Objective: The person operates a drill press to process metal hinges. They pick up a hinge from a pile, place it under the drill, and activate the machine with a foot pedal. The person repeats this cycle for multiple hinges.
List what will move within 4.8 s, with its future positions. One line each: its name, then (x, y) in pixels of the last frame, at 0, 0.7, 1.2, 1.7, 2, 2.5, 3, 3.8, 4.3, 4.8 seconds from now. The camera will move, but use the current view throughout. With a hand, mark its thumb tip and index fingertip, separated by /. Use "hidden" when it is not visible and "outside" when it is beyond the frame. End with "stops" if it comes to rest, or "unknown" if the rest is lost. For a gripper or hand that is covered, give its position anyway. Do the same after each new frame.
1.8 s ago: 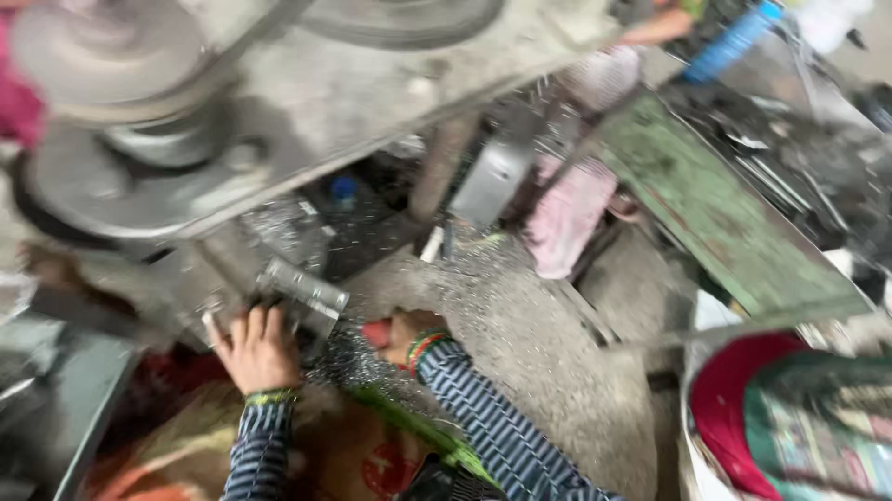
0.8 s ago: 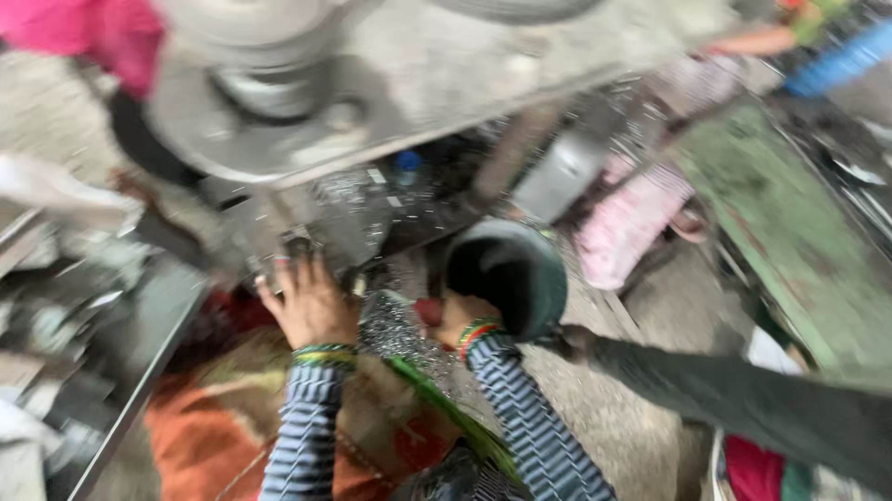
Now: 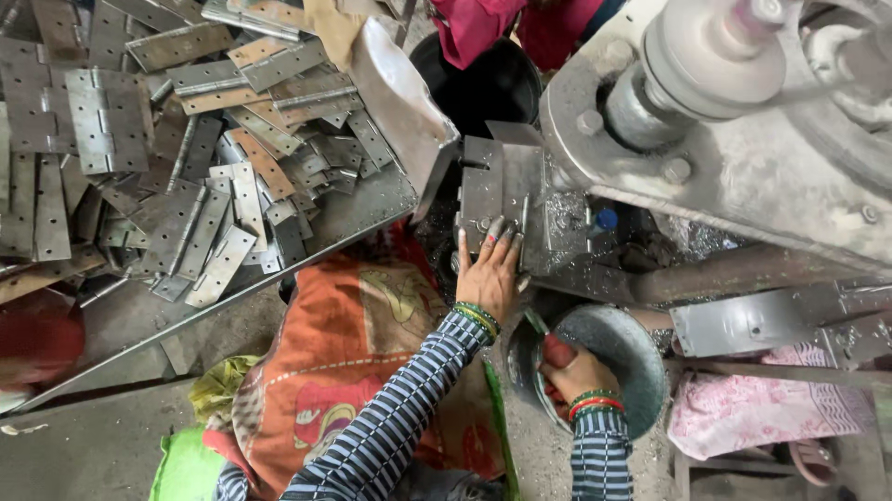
crank handle with red cloth grip: (552, 344) (536, 348) (545, 347) (544, 351) (524, 355) (534, 344) (527, 337) (527, 343) (531, 347) (529, 357)
steel hinge: (521, 220) (520, 200) (523, 189) (520, 176) (516, 167) (507, 117) hidden hidden hidden hidden
steel hinge: (184, 230) (184, 230) (184, 230) (184, 230) (184, 230) (184, 230) (184, 230) (292, 193) (490, 242) (511, 230)
left hand: (523, 279)/(514, 236) (526, 250)/(516, 211) (515, 233)/(520, 199) (515, 222)/(517, 186) (508, 206)/(513, 182) (523, 229)/(515, 193) (215, 245)/(191, 211) (310, 228)/(281, 216) (506, 273)/(490, 239) (521, 273)/(514, 234)
right hand: (544, 372)/(555, 369) (526, 363)/(537, 360) (532, 370)/(551, 365) (532, 374)/(551, 371) (509, 365)/(518, 368) (521, 363)/(542, 365) (513, 361)/(524, 363) (510, 360)/(525, 357) (515, 363)/(533, 362) (517, 372)/(530, 368)

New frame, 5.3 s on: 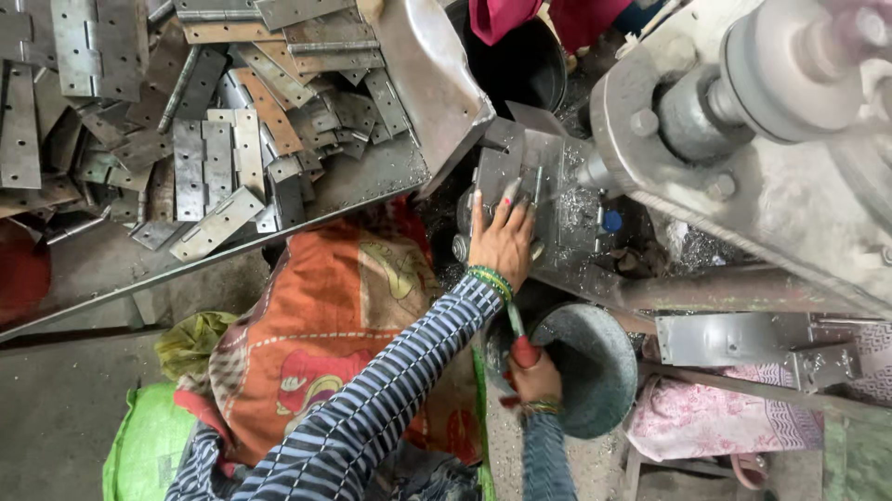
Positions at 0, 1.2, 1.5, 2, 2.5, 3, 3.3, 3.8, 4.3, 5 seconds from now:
crank handle with red cloth grip: (521, 344) (517, 346) (533, 341) (533, 335) (533, 336) (522, 340) (540, 337) (530, 341) (523, 340) (535, 339)
steel hinge: (534, 195) (536, 150) (543, 177) (551, 261) (530, 231) (539, 211) (537, 212) (535, 206) (534, 188) (538, 160)
left hand: (530, 246)/(528, 207) (543, 209)/(536, 164) (546, 238)/(534, 184) (533, 255)/(562, 234) (538, 283)/(531, 228) (535, 265)/(532, 215) (530, 269)/(528, 222) (527, 266)/(528, 221) (520, 243)/(524, 211) (540, 209)/(533, 171)
right hand: (513, 352)/(531, 346) (504, 362)/(511, 358) (520, 363)/(531, 362) (519, 356)/(535, 353) (519, 358)/(533, 360) (504, 347)/(521, 345) (529, 362)/(539, 360) (516, 358)/(524, 364) (507, 356)/(516, 359) (521, 363)/(532, 362)

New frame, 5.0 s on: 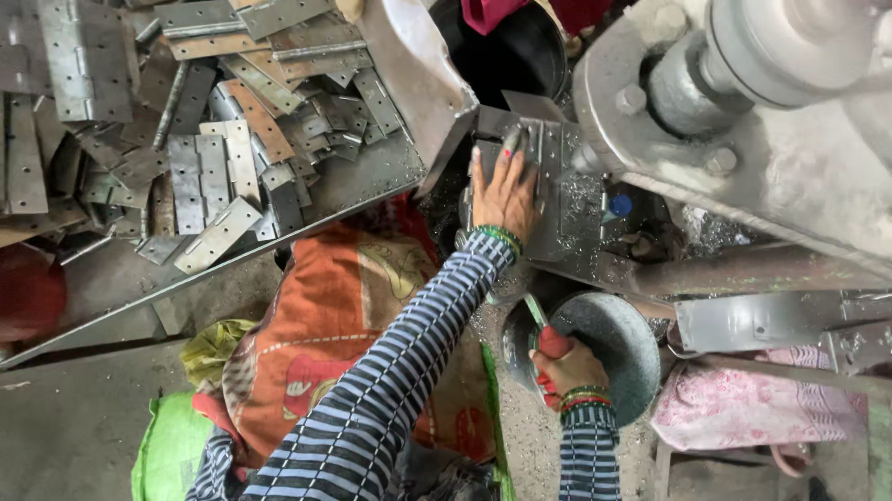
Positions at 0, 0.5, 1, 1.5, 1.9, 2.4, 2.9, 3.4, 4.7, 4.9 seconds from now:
crank handle with red cloth grip: (548, 334) (534, 335) (539, 323) (540, 317) stops
steel hinge: (217, 235) (217, 235) (217, 235) (226, 213) (223, 205) (221, 180) (234, 172) (240, 175) stops
left hand: (543, 200)/(534, 161) (515, 210)/(528, 187) (484, 244)/(489, 212) (234, 234)/(215, 195) (225, 214)/(213, 189) (180, 185)/(168, 175) (235, 207)/(199, 176) (247, 204)/(198, 178) (234, 208)/(206, 179) (236, 205)/(208, 183)
right hand: (534, 359)/(546, 357) (521, 351)/(535, 350) (521, 343)/(536, 341) (524, 338)/(547, 345) (524, 337)/(534, 344) (521, 332)/(539, 338) (526, 339)/(537, 345) (524, 339)/(548, 337) stops

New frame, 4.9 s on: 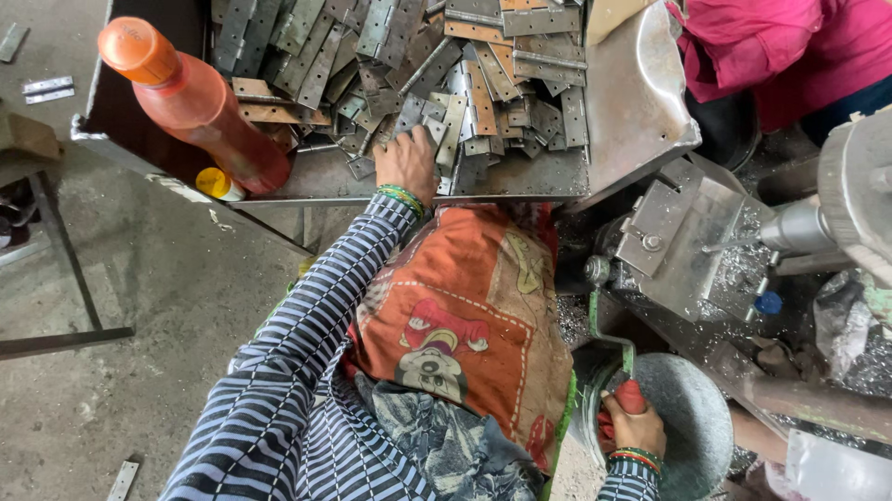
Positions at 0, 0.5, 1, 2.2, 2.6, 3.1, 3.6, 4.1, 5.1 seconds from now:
crank handle with red cloth grip: (627, 380) (627, 380) (626, 369) (638, 387) (638, 387) (638, 387) (638, 387) (629, 396) (629, 401)
steel hinge: (443, 146) (437, 141) (467, 202) (529, 263) (529, 262) (542, 278) (676, 315) (685, 293) (691, 271)
left hand: (422, 167)/(412, 142) (412, 153)/(400, 135) (468, 201)/(462, 189) (538, 279)/(537, 242) (535, 280)/(539, 245) (532, 268)/(547, 257) (526, 264)/(541, 249) (633, 317)/(638, 285) (664, 336)/(680, 279)
right hand: (604, 396)/(629, 407) (604, 395)/(626, 404) (588, 358)/(631, 351) (528, 301)/(537, 297) (538, 306)/(529, 302) (567, 315)/(530, 318) (691, 358)/(652, 356) (628, 399)/(657, 413) (605, 407)/(618, 417)

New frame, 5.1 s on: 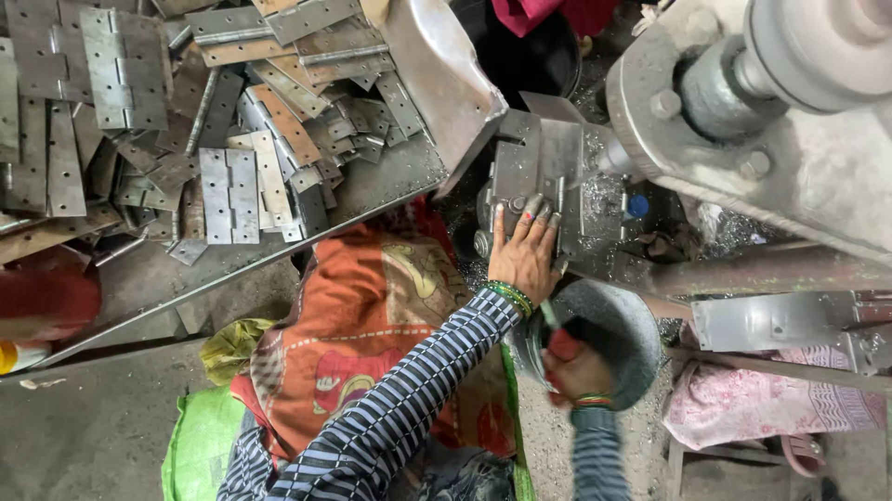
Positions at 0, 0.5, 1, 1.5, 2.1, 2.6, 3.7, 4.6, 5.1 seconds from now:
steel hinge: (556, 206) (554, 187) (555, 174) (555, 157) (553, 159) (572, 282) (552, 214) (553, 207) (553, 190)
left hand: (558, 273)/(552, 215) (552, 238)/(550, 196) (556, 220)/(556, 184) (543, 199)/(552, 166) (562, 208)/(552, 162) (540, 263)/(566, 250) (570, 262)/(554, 210) (558, 263)/(550, 211) (555, 242)/(545, 198)

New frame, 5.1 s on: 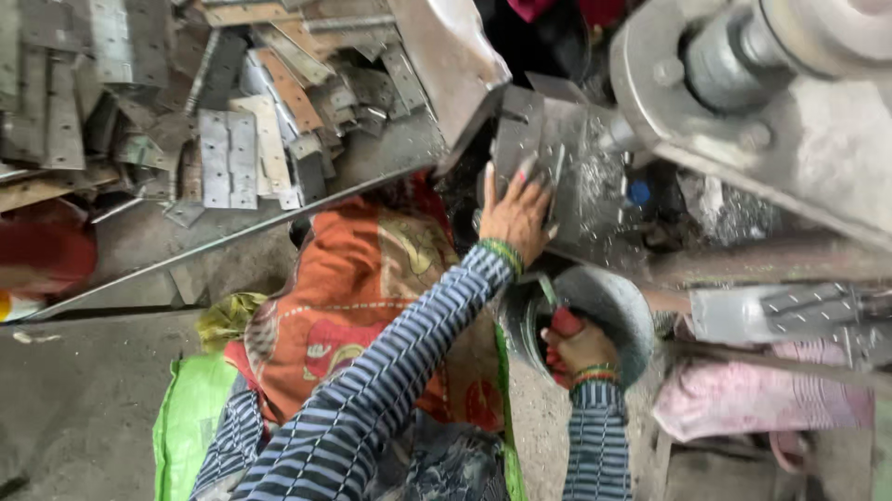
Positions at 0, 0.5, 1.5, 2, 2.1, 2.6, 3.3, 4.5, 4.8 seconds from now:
crank handle with red cloth grip: (559, 313) (555, 315) (540, 318) (555, 312) (553, 310) (549, 306) (551, 305) (557, 312) (543, 320)
steel hinge: (556, 173) (557, 160) (554, 120) hidden hidden hidden hidden hidden hidden
rusty steel hinge: (287, 90) (287, 90) (287, 90) (287, 90) (287, 90) (287, 90) (278, 84) (556, 211) (556, 186)
left hand: (555, 226)/(548, 182) (550, 214)/(548, 175) (540, 176)/(554, 150) (550, 199)/(553, 167) (532, 220)/(542, 188) (309, 170)/(287, 126) (311, 117)/(290, 115) (549, 258)/(534, 215) (566, 237)/(553, 189)
right hand: (542, 336)/(558, 339) (541, 335)/(550, 338) (527, 331)/(536, 331) (537, 329)/(560, 328) (536, 326)/(551, 329) (531, 326)/(545, 332) (532, 326)/(544, 333) (540, 332)/(555, 334) (531, 334)/(545, 336)

